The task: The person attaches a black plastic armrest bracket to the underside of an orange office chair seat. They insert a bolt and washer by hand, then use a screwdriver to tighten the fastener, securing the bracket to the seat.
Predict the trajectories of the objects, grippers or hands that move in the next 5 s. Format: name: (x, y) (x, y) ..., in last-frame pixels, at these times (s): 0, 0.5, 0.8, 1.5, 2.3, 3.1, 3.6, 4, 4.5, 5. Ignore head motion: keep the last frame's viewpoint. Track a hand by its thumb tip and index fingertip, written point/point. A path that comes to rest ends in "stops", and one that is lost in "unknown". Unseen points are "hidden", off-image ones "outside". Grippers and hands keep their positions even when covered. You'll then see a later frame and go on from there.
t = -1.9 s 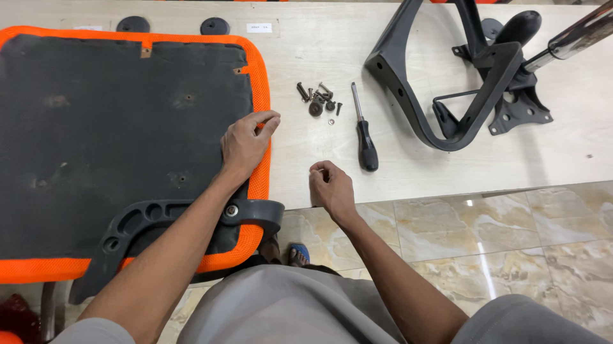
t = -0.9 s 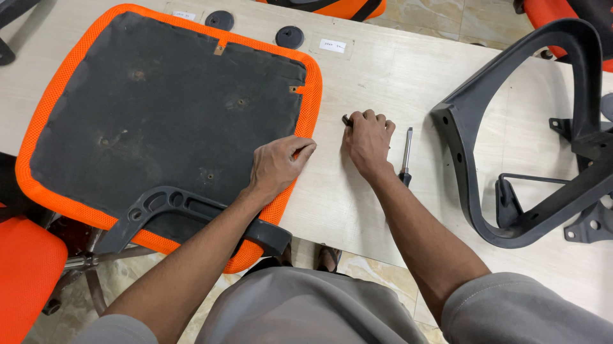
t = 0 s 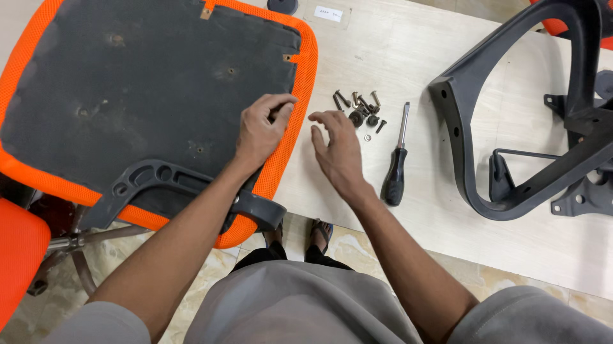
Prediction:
black-handled screwdriver: (398, 158) (398, 158) (398, 158) (398, 158) (398, 158) (398, 158) (398, 158) (398, 158) (398, 158) (389, 145)
orange chair seat with black underside: (153, 110) (173, 128) (153, 124) (134, 121) (134, 120) (129, 121) (129, 119) (130, 117) (136, 119) (132, 114)
black plastic armrest bracket: (177, 180) (160, 186) (150, 182) (149, 188) (149, 188) (148, 187) (146, 183) (146, 185) (154, 183) (163, 177)
bolt with silver washer: hidden (227, 200) (231, 194) (231, 190) (231, 189) (227, 190) (225, 190) (220, 189) (226, 193) (225, 194)
left hand: (290, 104)/(294, 96) (211, 156)/(215, 151) (206, 156)/(211, 152) (206, 163)/(211, 159) (204, 163)/(210, 160) (204, 163)/(210, 160) (203, 161)/(209, 157) (203, 160)/(209, 156) (204, 162)/(210, 159) (225, 159)/(228, 157)
right hand: (312, 129)/(311, 120) (222, 209)/(223, 198) (225, 205)/(225, 200) (217, 205)/(225, 198) (219, 201)/(229, 198) (218, 203)/(222, 196) (216, 200)/(221, 195) (213, 202)/(216, 195) (226, 195)/(229, 188) (360, 184)/(392, 168)

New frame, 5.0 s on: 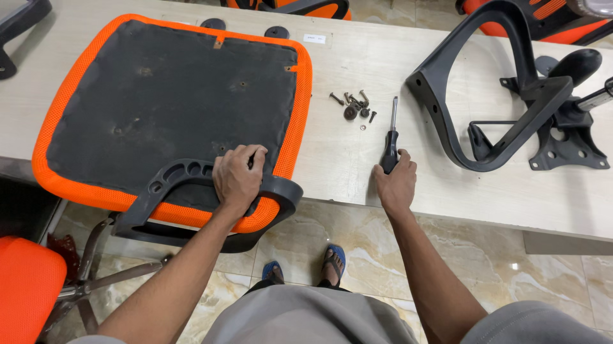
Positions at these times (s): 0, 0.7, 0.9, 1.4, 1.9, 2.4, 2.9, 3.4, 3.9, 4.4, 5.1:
black-handled screwdriver: (392, 140) (408, 120) (379, 98) (320, 160) (260, 190) (271, 169) (275, 139) (247, 130) (247, 134) (221, 141) (238, 143)
orange chair seat with black underside: (176, 120) (196, 122) (187, 125) (164, 123) (153, 128) (170, 137) (168, 134) (158, 128) (155, 124) (149, 125) (155, 126)
black plastic armrest bracket: (203, 176) (212, 176) (206, 179) (195, 178) (186, 183) (188, 185) (188, 185) (184, 179) (182, 174) (178, 176) (184, 177)
left hand: (261, 151)/(262, 152) (261, 152)/(261, 154) (259, 155)/(259, 157) (240, 169)/(239, 150) (230, 179)/(228, 172) (235, 178)/(233, 174) (235, 181)/(232, 176) (233, 181)/(230, 176) (232, 177)/(230, 172) (239, 177)/(239, 166) (241, 176)/(242, 170)
right hand: (376, 169)/(401, 152) (395, 142)/(401, 141) (375, 125)/(380, 121) (363, 142)/(341, 148) (261, 164)/(266, 174) (275, 145)/(272, 161) (269, 115)/(275, 140) (240, 117)/(250, 124) (237, 112)/(247, 138) (216, 121)/(221, 151) (242, 119)/(246, 131)

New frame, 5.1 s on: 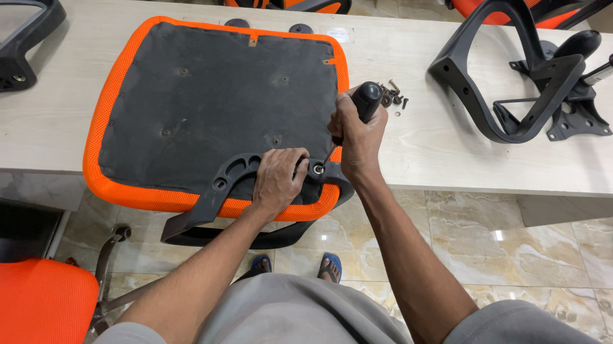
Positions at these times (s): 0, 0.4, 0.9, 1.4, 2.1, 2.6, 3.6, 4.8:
black-handled screwdriver: (352, 117) (346, 120) (321, 132) (315, 127) (331, 105) (324, 114) (321, 125) (314, 130)
left hand: (307, 162)/(305, 156) (307, 162)/(305, 156) (322, 179)/(317, 164) (328, 172)/(320, 165) (323, 165)/(320, 164) (327, 169)/(324, 163) (329, 172)/(322, 170) (329, 173)/(322, 168)
right hand: (340, 96)/(342, 108) (331, 104)/(333, 114) (297, 107)/(308, 125) (307, 75)/(305, 110) (323, 62)/(309, 100) (314, 57)/(301, 105) (304, 71)/(312, 119) (279, 77)/(301, 126)

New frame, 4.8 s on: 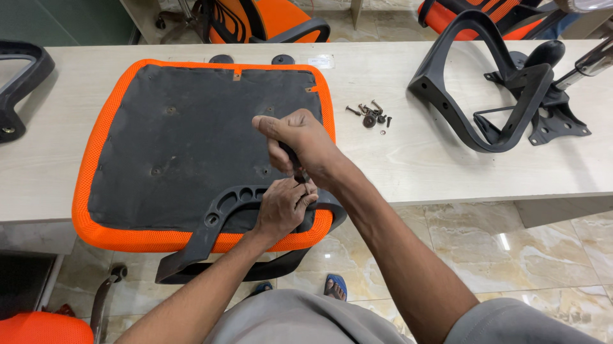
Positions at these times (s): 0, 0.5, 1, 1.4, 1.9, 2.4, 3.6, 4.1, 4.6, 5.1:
black-handled screwdriver: (295, 162) (295, 168) (299, 151) (320, 144) (348, 140) (333, 149) (289, 165) (294, 166) (291, 169) (294, 162)
left hand: (317, 197)/(310, 193) (316, 197)/(306, 195) (315, 195)/(308, 188) (318, 193)/(311, 187) (300, 182)/(301, 176) (301, 181)/(302, 175) (307, 187)/(302, 195) (314, 195)/(306, 194) (317, 196)/(308, 196) (316, 198)/(306, 199)
right hand: (257, 116)/(282, 160) (261, 137)/(275, 170) (290, 98)/(293, 139) (331, 91)/(314, 128) (368, 79)/(356, 118) (352, 93)/(337, 130) (275, 112)/(278, 156) (259, 111)/(276, 158) (252, 130)/(282, 172) (271, 109)/(283, 152)

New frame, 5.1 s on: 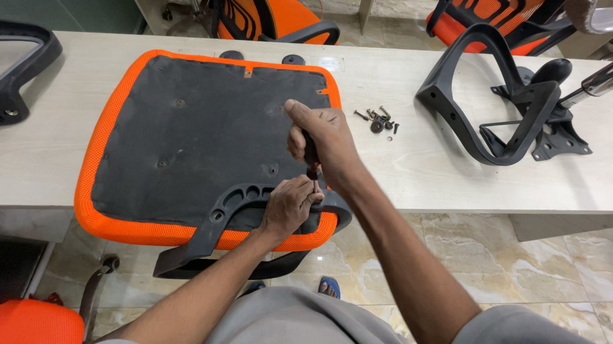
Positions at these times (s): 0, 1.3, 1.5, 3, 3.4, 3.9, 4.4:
black-handled screwdriver: (310, 156) (324, 157) (320, 155) (328, 149) (313, 161) (339, 146) (315, 160)
right hand: (290, 102)/(299, 145) (314, 94)/(320, 139) (303, 98)/(305, 142) (326, 88)/(325, 133) (284, 108)/(303, 159) (330, 90)/(329, 129) (285, 98)/(302, 142)

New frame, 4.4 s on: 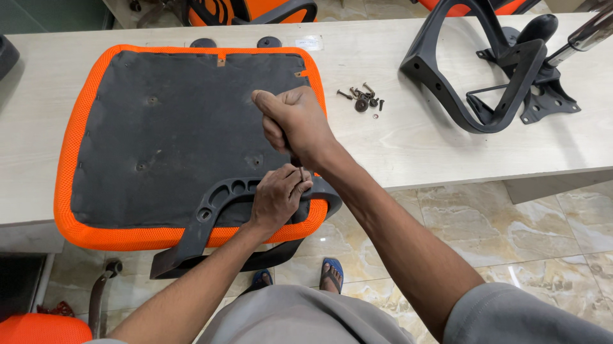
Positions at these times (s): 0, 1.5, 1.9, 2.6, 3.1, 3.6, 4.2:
black-handled screwdriver: (294, 153) (311, 138) (335, 145) (388, 159) (372, 151) (372, 149) (363, 156)
left hand: (311, 183)/(304, 179) (314, 185)/(304, 178) (314, 186)/(305, 177) (322, 196)/(307, 172) (325, 188)/(308, 178) (315, 163)/(307, 167) (333, 132)/(329, 133)
right hand: (255, 89)/(278, 135) (310, 72)/(309, 122) (352, 85)/(345, 132) (448, 168)/(429, 163) (401, 163)/(404, 154) (396, 164)/(408, 151) (376, 146)/(382, 129)

